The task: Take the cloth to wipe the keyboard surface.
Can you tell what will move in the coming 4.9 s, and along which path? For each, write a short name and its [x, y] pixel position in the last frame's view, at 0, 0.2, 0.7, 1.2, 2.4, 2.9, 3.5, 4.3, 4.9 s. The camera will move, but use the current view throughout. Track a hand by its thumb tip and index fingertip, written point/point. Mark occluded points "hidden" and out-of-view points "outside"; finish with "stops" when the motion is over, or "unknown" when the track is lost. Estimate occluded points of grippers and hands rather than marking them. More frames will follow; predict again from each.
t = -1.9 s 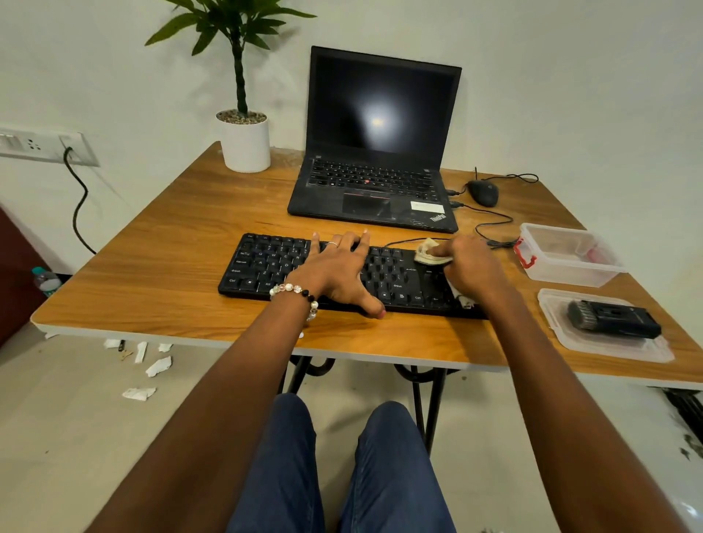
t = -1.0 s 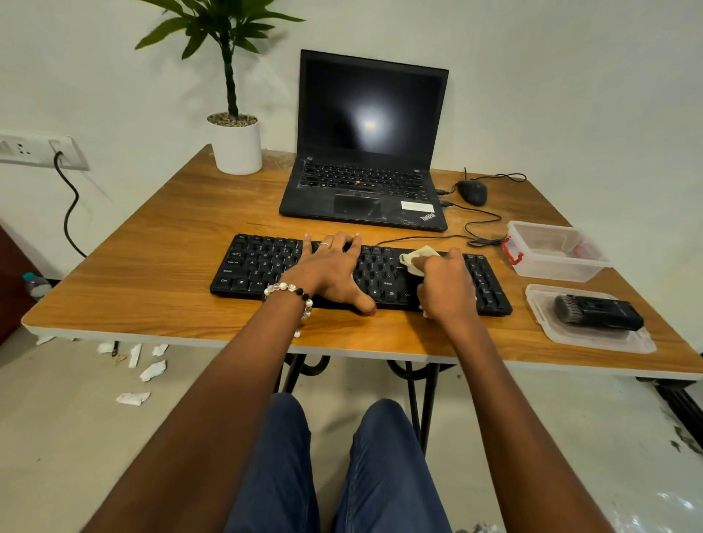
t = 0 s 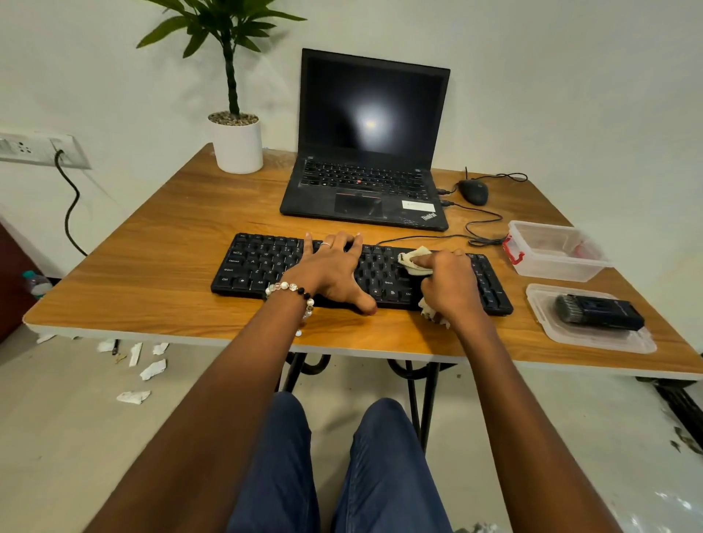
beige cleaning cloth: [415, 262] [430, 277] [417, 278] [448, 280] [437, 295] [487, 291] [449, 255] [476, 256] [469, 264]
left hand: [377, 308]/[362, 231] [377, 307]/[361, 230] [376, 307]/[361, 231] [377, 308]/[360, 231] [377, 309]/[362, 232] [391, 308]/[378, 233] [417, 312]/[403, 241] stops
right hand: [430, 276]/[415, 251] [453, 291]/[423, 269] [431, 291]/[421, 270] [466, 289]/[444, 266] [460, 316]/[437, 289] [496, 277]/[480, 256] [467, 273]/[451, 249] [492, 265]/[483, 254] [482, 272]/[477, 259]

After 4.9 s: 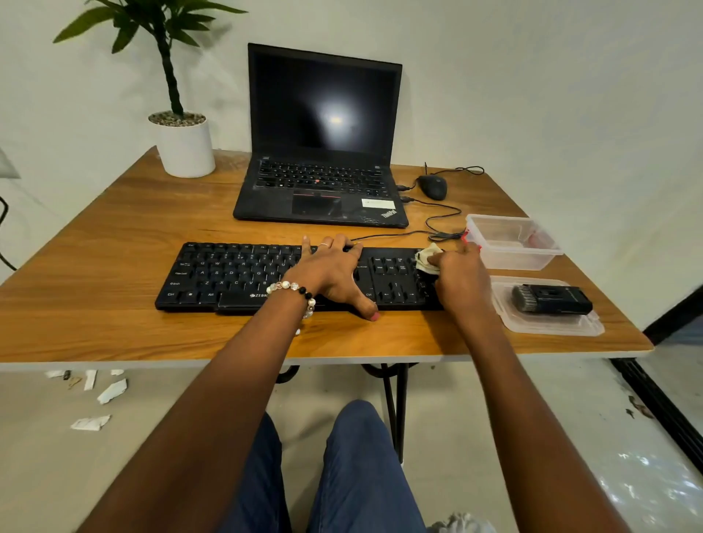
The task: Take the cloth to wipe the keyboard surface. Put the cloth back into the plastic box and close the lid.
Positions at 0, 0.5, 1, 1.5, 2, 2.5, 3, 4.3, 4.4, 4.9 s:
beige cleaning cloth: [428, 259] [441, 262] [438, 270] [436, 279] [411, 289] [442, 292] [424, 297] [557, 290] stops
left hand: [379, 313]/[362, 241] [380, 312]/[362, 242] [379, 313]/[362, 241] [380, 312]/[362, 240] [381, 313]/[361, 240] [396, 272]/[383, 240] [415, 257]/[405, 259] [476, 266]/[482, 256] [451, 267]/[460, 256] [314, 309]/[317, 281]

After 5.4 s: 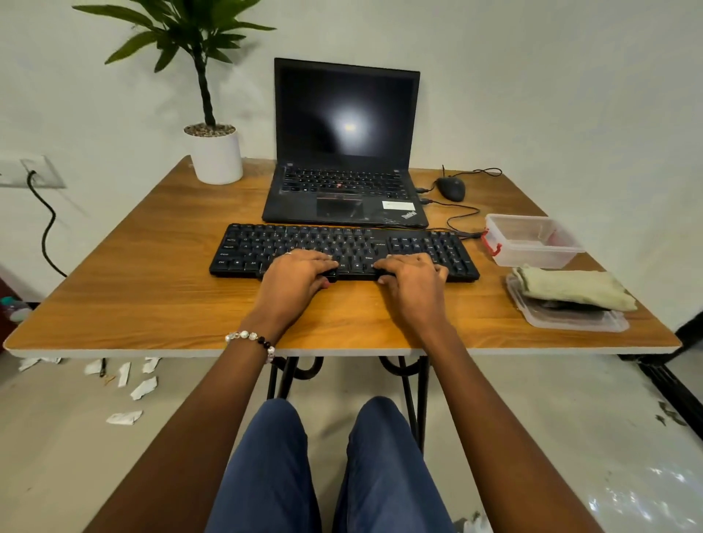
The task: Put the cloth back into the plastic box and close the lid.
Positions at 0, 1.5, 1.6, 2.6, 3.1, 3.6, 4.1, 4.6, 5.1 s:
beige cleaning cloth: [573, 287] [570, 286] [572, 286] [551, 212] [559, 196] [546, 221] [538, 229] [547, 232] [547, 232]
black external keyboard: [345, 252] [330, 248] stops
black cleaning brush: [566, 304] [566, 304] [566, 304] [566, 304] [566, 304] [566, 304] [566, 304] [566, 304] [577, 267]
left hand: [328, 279]/[335, 257] [547, 277]/[522, 273] [550, 275]/[524, 264] [540, 191]/[545, 176] [528, 193]/[531, 181] [520, 223]/[523, 221] [521, 232]/[495, 232] [513, 214]/[518, 218] [497, 226]/[503, 231]
right hand: [379, 272]/[375, 256] [597, 284]/[620, 290] [605, 287]/[623, 286] [575, 199]/[584, 193] [580, 220]/[579, 201] [555, 219]/[556, 221] [545, 236]/[539, 234] [572, 277]/[561, 259] [561, 258]/[571, 243]

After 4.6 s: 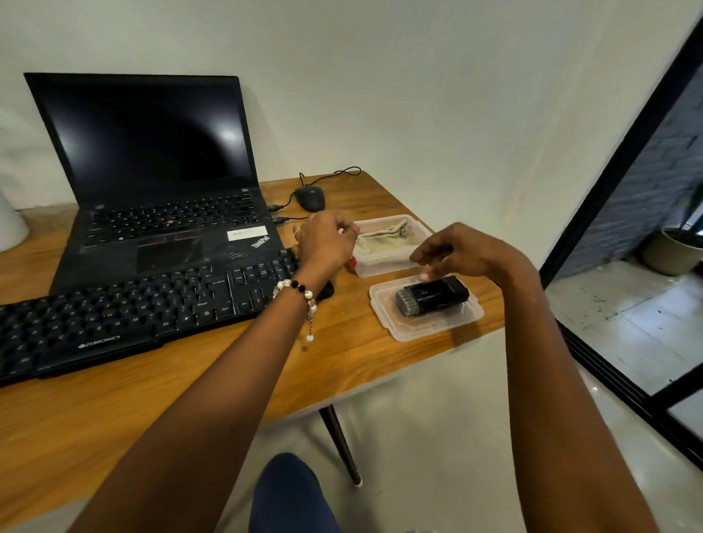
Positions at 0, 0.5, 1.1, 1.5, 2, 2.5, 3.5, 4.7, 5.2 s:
black cleaning brush: [432, 296] [421, 267] [386, 271] [395, 274] [399, 212] [379, 241] [391, 237] stops
clear plastic lid: [426, 307] [426, 307] [426, 307] [426, 307] [426, 307] [426, 307] [405, 240] [384, 233] [386, 233]
left hand: [358, 225]/[362, 229] [335, 246]/[342, 251] [300, 253]/[309, 254] [307, 255]/[316, 257] [317, 243]/[325, 246] [319, 240]/[325, 240] [357, 239]/[352, 231] [362, 244]/[349, 235] [362, 242]/[345, 236]
right hand: [425, 279]/[413, 261] [405, 268]/[414, 246] [395, 245]/[361, 261] [390, 266]/[374, 261] [386, 212]/[389, 183] [390, 249]/[369, 231] [450, 214]/[449, 222] [423, 234]/[420, 219] [422, 237]/[425, 235]

